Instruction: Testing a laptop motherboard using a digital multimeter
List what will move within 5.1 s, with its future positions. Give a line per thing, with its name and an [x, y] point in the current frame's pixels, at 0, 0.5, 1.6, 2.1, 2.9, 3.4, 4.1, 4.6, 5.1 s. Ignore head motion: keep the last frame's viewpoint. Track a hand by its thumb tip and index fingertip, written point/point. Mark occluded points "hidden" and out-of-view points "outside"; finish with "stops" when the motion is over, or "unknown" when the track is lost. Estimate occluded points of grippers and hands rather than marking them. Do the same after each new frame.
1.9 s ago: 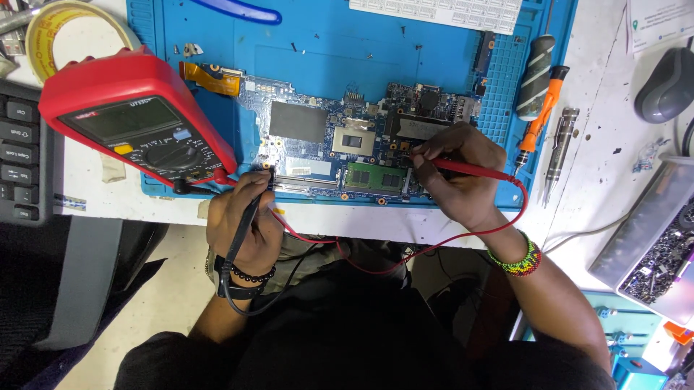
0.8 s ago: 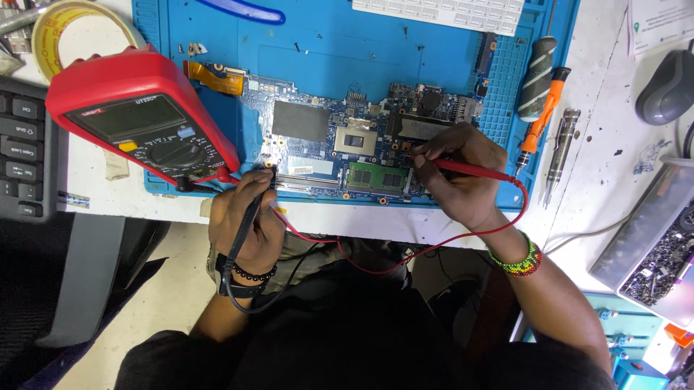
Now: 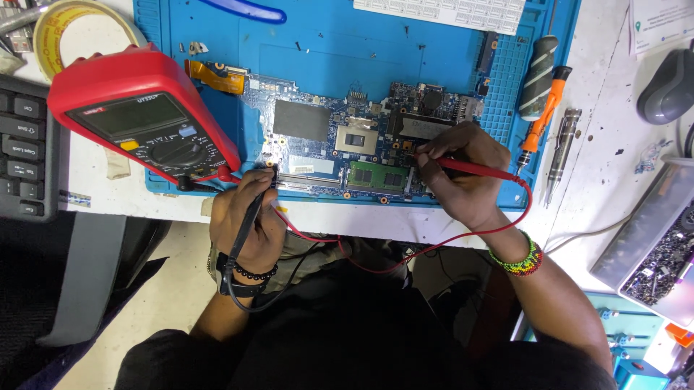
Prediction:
red test probe: [472, 168] [471, 168] [472, 170] [472, 169] [472, 169] [487, 159] [477, 160] stops
right hand: [423, 153]/[438, 157] [421, 154]/[437, 158] [421, 157]/[436, 160] [420, 157]/[435, 160] [417, 157]/[432, 161] [442, 139]/[457, 144] [429, 145]/[442, 147] stops

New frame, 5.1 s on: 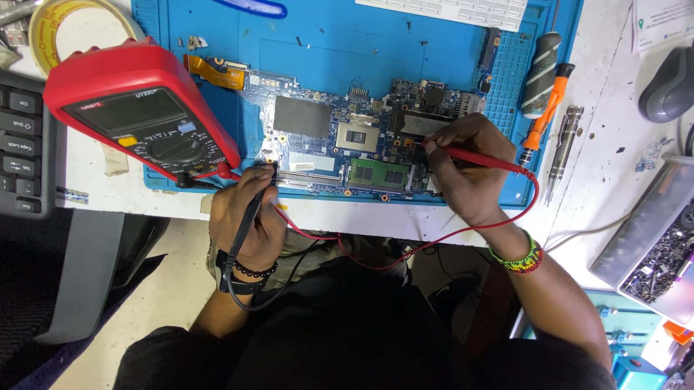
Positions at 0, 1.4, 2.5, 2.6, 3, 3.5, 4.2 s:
red test probe: [479, 157] [474, 164] [475, 162] [474, 159] [479, 158] [469, 146] [460, 171]
black test probe: [247, 221] [249, 221] [250, 225] [249, 227] [253, 216] [265, 235] [379, 203]
left hand: [267, 188]/[266, 181] [268, 188]/[268, 179] [266, 197]/[268, 186] [265, 201]/[266, 188] [270, 207]/[271, 189] [286, 212]/[287, 199] [390, 197]/[407, 162]
right hand: [431, 141]/[443, 143] [425, 150]/[440, 154] [422, 149]/[435, 151] [424, 148]/[437, 150] [426, 144]/[441, 140] [436, 150]/[436, 146] [443, 162]/[441, 140]

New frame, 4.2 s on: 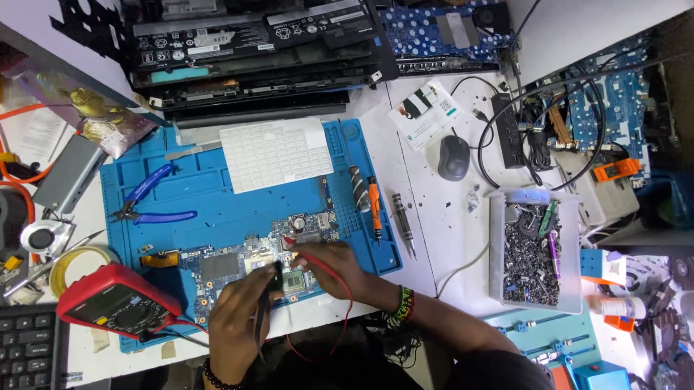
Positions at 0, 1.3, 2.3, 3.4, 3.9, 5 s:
red test probe: [314, 261] [310, 273] [301, 271] [305, 274] [303, 276] [317, 280]
black test probe: [265, 300] [320, 291] [312, 290] [312, 292] [309, 293] [293, 325]
left hand: [277, 294]/[269, 269] outside/[280, 372] [284, 321]/[250, 318] outside/[285, 325] outside [296, 312]/[303, 302]
right hand: [303, 259]/[292, 248] [295, 277]/[288, 269] [287, 277]/[282, 272] [292, 279]/[284, 274] [289, 281]/[281, 274] [302, 289]/[297, 271]

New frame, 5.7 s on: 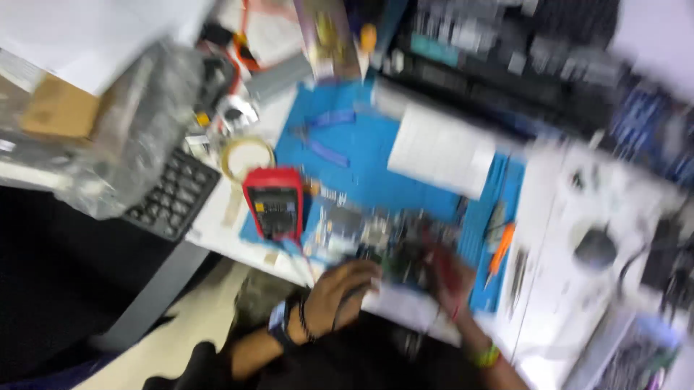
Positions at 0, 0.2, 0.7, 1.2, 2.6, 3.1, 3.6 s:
red digital multimeter: [275, 204] [275, 204] [275, 204] [275, 204] outside outside outside
red test probe: [445, 269] [458, 253] [502, 311] [446, 355] outside hidden hidden
black test probe: [349, 295] [335, 290] [328, 282] [344, 303] outside outside hidden
left hand: [366, 288]/[377, 279] [355, 288]/[362, 277] [351, 276]/[352, 265] [360, 321]/[381, 297] outside outside outside
right hand: [433, 260]/[432, 253] [450, 252]/[441, 235] [505, 335]/[473, 311] [414, 347]/[422, 344] outside outside outside

